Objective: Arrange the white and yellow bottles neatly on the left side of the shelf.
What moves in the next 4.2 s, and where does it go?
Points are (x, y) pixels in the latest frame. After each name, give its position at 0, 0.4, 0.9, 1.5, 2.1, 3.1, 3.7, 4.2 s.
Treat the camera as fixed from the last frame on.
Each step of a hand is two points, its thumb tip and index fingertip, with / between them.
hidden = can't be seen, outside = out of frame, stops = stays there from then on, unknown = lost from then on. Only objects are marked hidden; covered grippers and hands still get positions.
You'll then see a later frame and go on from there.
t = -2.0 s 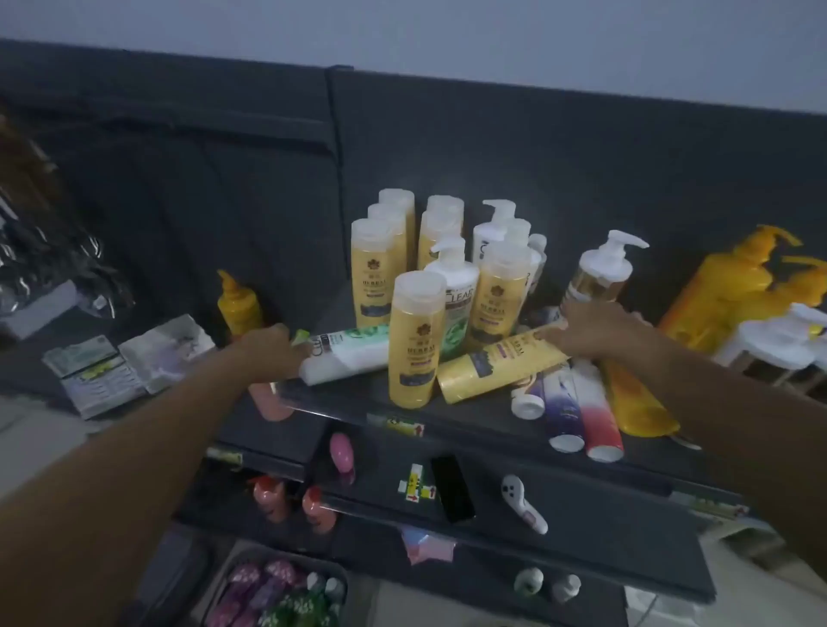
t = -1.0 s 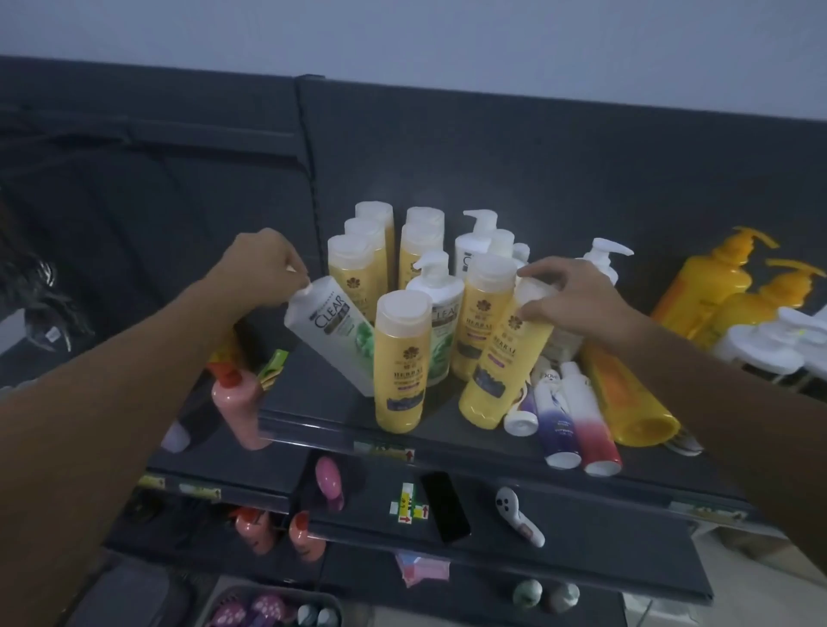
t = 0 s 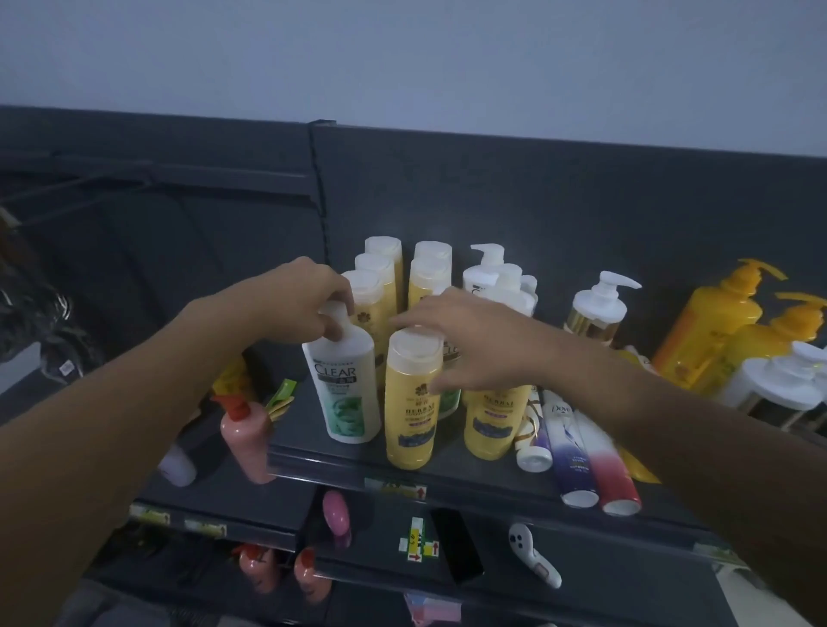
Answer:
white Clear pump bottle: (344, 381) (304, 391) (367, 390) (443, 403) (422, 419) (480, 402) stops
white Clear pump bottle: (450, 398) (450, 398) (450, 398) (450, 398) (450, 398) (450, 398) (465, 297) (441, 191)
yellow Herbal bottle with white cap: (495, 414) (495, 414) (495, 414) (508, 382) hidden (420, 385) stops
yellow Herbal bottle with white cap: (413, 399) (380, 378) (371, 377) (361, 376) stops
yellow Herbal bottle with white cap: (493, 342) (493, 342) (493, 342) (493, 342) (493, 342) (514, 314) (500, 310) (453, 306)
left hand: (342, 330)/(353, 312) (305, 331)/(320, 314) (380, 323)/(397, 303) (467, 350)/(470, 330) (456, 350)/(470, 327) (509, 291)/(502, 277) (443, 306)/(446, 285) (409, 145)/(434, 131)
right hand: (422, 388)/(392, 318) (367, 353)/(366, 315) (411, 281)/(400, 253) (498, 368)/(496, 327) (437, 335)/(447, 331) (504, 319)/(496, 288) (491, 319)/(486, 284) (444, 311)/(444, 276)

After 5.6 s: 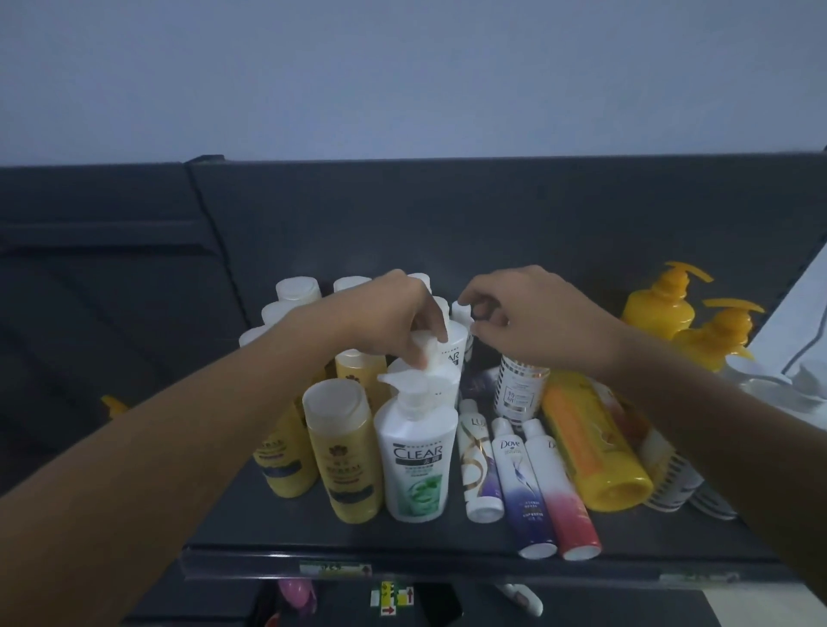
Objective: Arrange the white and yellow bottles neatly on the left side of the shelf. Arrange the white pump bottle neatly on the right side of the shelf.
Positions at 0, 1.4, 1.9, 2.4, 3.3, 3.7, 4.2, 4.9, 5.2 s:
white Clear pump bottle: (433, 368) (430, 391) stops
white and gold pump bottle: (522, 378) (539, 346) (640, 296) (811, 466) outside (797, 326) (774, 322) stops
white and gold pump bottle: hidden (800, 483) (800, 483) (800, 483) (800, 483) (800, 483) (800, 483) outside outside
white and gold pump bottle: hidden (757, 459) (757, 459) (757, 459) (757, 459) (770, 452) (772, 449) (781, 453) (797, 462)
left hand: (426, 363)/(446, 339) (499, 306)/(492, 293) (549, 292)/(543, 284) (653, 411)/(614, 394) outside outside/(810, 366) outside/(802, 373) outside/(810, 372) outside
right hand: (476, 319)/(459, 305) (522, 325)/(551, 317) (627, 232)/(660, 231) (790, 378)/outside outside (769, 289)/(815, 289) (745, 343)/(752, 326) (809, 384)/outside (817, 382)/outside

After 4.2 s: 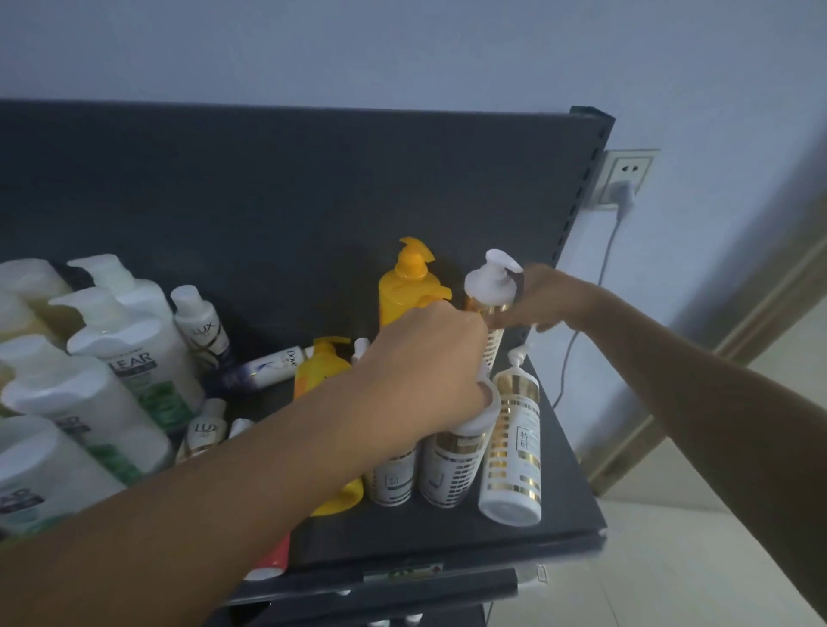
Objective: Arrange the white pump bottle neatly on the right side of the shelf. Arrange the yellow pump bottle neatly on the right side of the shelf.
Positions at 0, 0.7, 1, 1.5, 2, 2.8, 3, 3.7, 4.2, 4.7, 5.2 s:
white and gold pump bottle: (512, 443) (539, 428) (528, 375) (532, 312) (505, 322) stops
white and gold pump bottle: (456, 443) (458, 449) (467, 458) (529, 471) (526, 464) (543, 347) (539, 344) (490, 410) stops
white and gold pump bottle: (393, 468) (393, 468) (393, 468) (393, 468) (393, 450) (533, 491) (535, 490) (514, 475) stops
yellow pump bottle: (326, 427) (326, 427) (326, 427) (326, 427) (326, 427) (326, 427) (326, 427) (320, 439) (323, 438) (326, 423) (459, 451)
yellow pump bottle: (426, 349) (426, 349) (426, 349) (426, 349) (426, 349) (426, 349) (426, 349) (416, 392) (429, 372) (428, 371) (431, 348)
left hand: (483, 372)/(459, 368) (478, 388)/(470, 366) (490, 396)/(482, 375) (577, 406)/(560, 371) (415, 392)/(400, 378) (566, 415)/(588, 398) (577, 415)/(580, 375) (329, 390)/(300, 369) (356, 376)/(305, 358) (370, 442)/(309, 364) (504, 473)/(431, 382)
right hand: (482, 324)/(505, 303) (524, 367)/(554, 373) (508, 369)/(538, 343) (548, 362)/(542, 345) (536, 407)/(529, 380) (566, 340)/(527, 338) (537, 345)/(521, 330) (363, 366)/(356, 338) (413, 318)/(414, 285) (411, 315)/(414, 285) (422, 304)/(422, 286)

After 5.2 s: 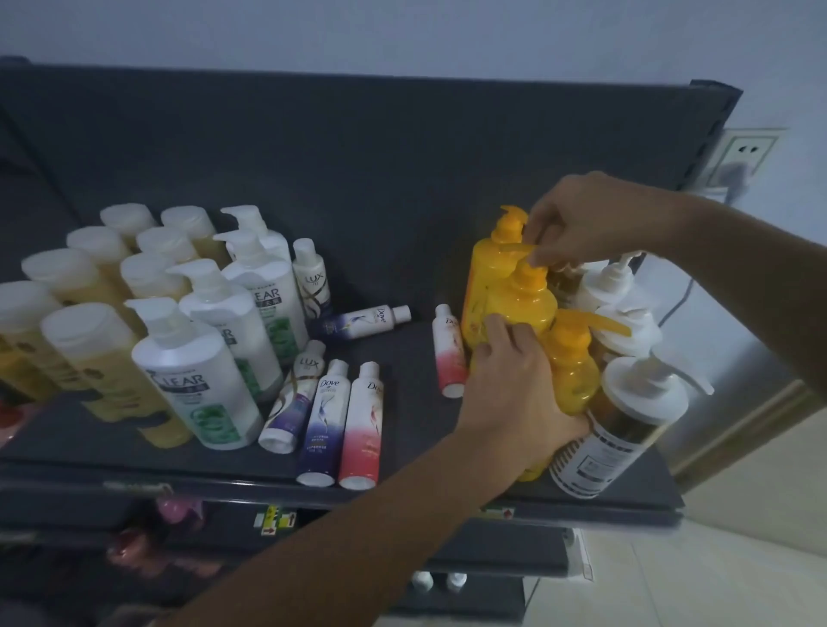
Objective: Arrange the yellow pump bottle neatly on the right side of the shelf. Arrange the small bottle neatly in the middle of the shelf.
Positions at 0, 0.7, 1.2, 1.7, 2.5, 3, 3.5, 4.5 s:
yellow pump bottle: (558, 388) (489, 391) stops
yellow pump bottle: (519, 310) (499, 308) stops
small Lux bottle: (292, 401) (292, 401) (283, 414) (293, 427) (260, 396) (255, 399) hidden hidden
small pink and white Dove bottle: (362, 428) (362, 428) (364, 430) (392, 395) (421, 404) (430, 408) (439, 403) (439, 403)
left hand: (595, 419)/(527, 333) (321, 414)/(325, 356) (323, 350)/(336, 335) (333, 340)/(334, 329) (285, 352)/(280, 335) (288, 362)/(283, 331) (347, 349)/(344, 328) (362, 355)/(350, 335)
right hand: (527, 260)/(525, 245) (363, 372)/(369, 340) (361, 371)/(365, 378) (388, 325)/(404, 329) (433, 352)/(443, 344) (410, 366)/(430, 349) (408, 307)/(397, 297) (385, 298)/(387, 298)

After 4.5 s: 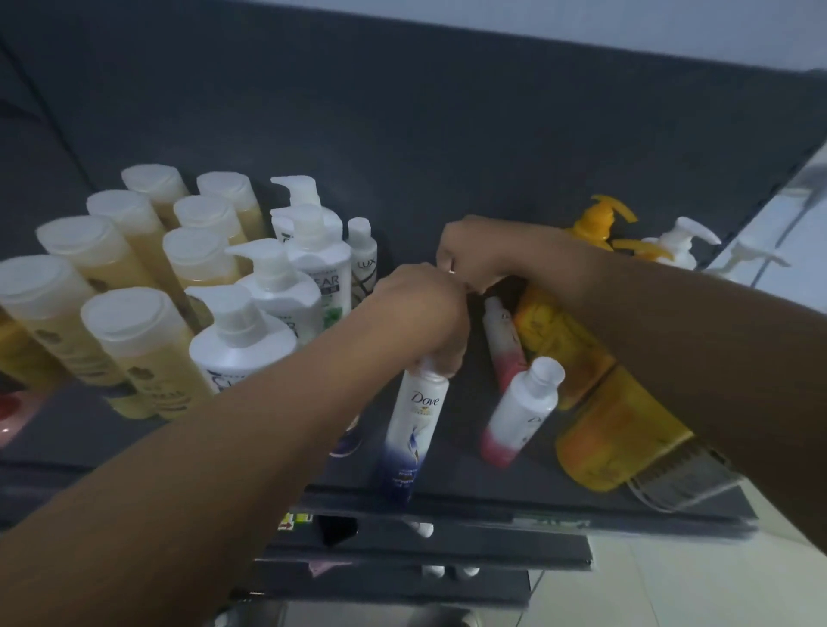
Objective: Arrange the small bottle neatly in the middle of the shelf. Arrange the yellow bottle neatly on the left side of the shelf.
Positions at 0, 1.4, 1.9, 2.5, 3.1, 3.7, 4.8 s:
yellow Herbal bottle with white cap: (145, 352) (145, 352) (145, 352) (145, 352) (145, 352) (145, 352) (150, 373)
yellow Herbal bottle with white cap: (62, 321) (62, 321) (62, 321) (62, 321) hidden hidden (74, 350)
small Lux bottle: (362, 260) (371, 266) (372, 268) (371, 305) (362, 350) (366, 328) (366, 328)
small blue and white Dove bottle: (415, 427) (449, 399) stops
small pink and white Dove bottle: (504, 344) (510, 351) (506, 362) (509, 339) (515, 369) (519, 360) hidden
left hand: (449, 359)/(434, 335) (388, 218)/(381, 207) (367, 219)/(379, 217) (369, 252)/(385, 247) (366, 315)/(378, 301) (354, 298)/(356, 277) (35, 320)/(65, 259)
right hand: (456, 292)/(459, 292) (489, 311)/(481, 303) (484, 325)/(482, 322) (489, 295)/(498, 283) (518, 336)/(536, 324) (488, 311)/(504, 284) (83, 345)/(122, 286)

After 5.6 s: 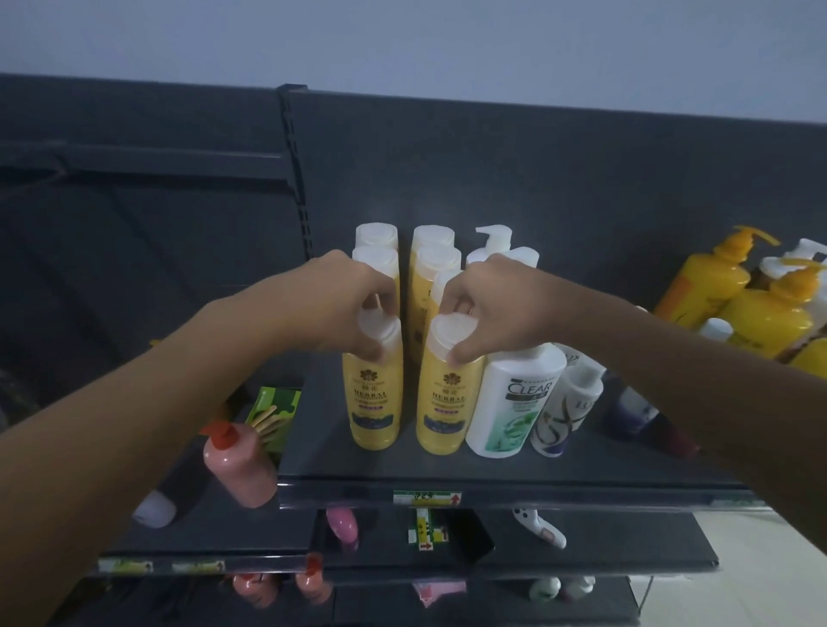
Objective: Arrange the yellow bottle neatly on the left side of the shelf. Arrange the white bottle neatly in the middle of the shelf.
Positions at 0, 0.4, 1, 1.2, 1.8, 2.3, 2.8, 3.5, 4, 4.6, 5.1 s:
yellow Herbal bottle with white cap: (445, 287) (445, 287) (448, 301) stops
yellow Herbal bottle with white cap: (376, 235) (376, 235) (376, 235) (376, 235) (376, 235) (376, 235) (376, 235) (376, 235) (387, 236) (387, 236) (394, 240)
left hand: (386, 357)/(393, 314) (385, 357)/(396, 316) (387, 302)/(402, 272) (377, 302)/(398, 269) (383, 304)/(407, 276) (388, 285)/(403, 267) (379, 255)/(400, 247) (380, 250)/(398, 246) (379, 230)/(404, 228) (379, 238)/(406, 228) (465, 221)/(476, 210)
right hand: (444, 359)/(443, 316) (446, 353)/(447, 316) (447, 308)/(432, 273) (448, 307)/(427, 276) (445, 306)/(421, 278) (439, 259)/(427, 243) (444, 265)/(411, 243) (448, 268)/(417, 247) (458, 241)/(408, 235) (458, 236)/(412, 237) (502, 251)/(498, 244)

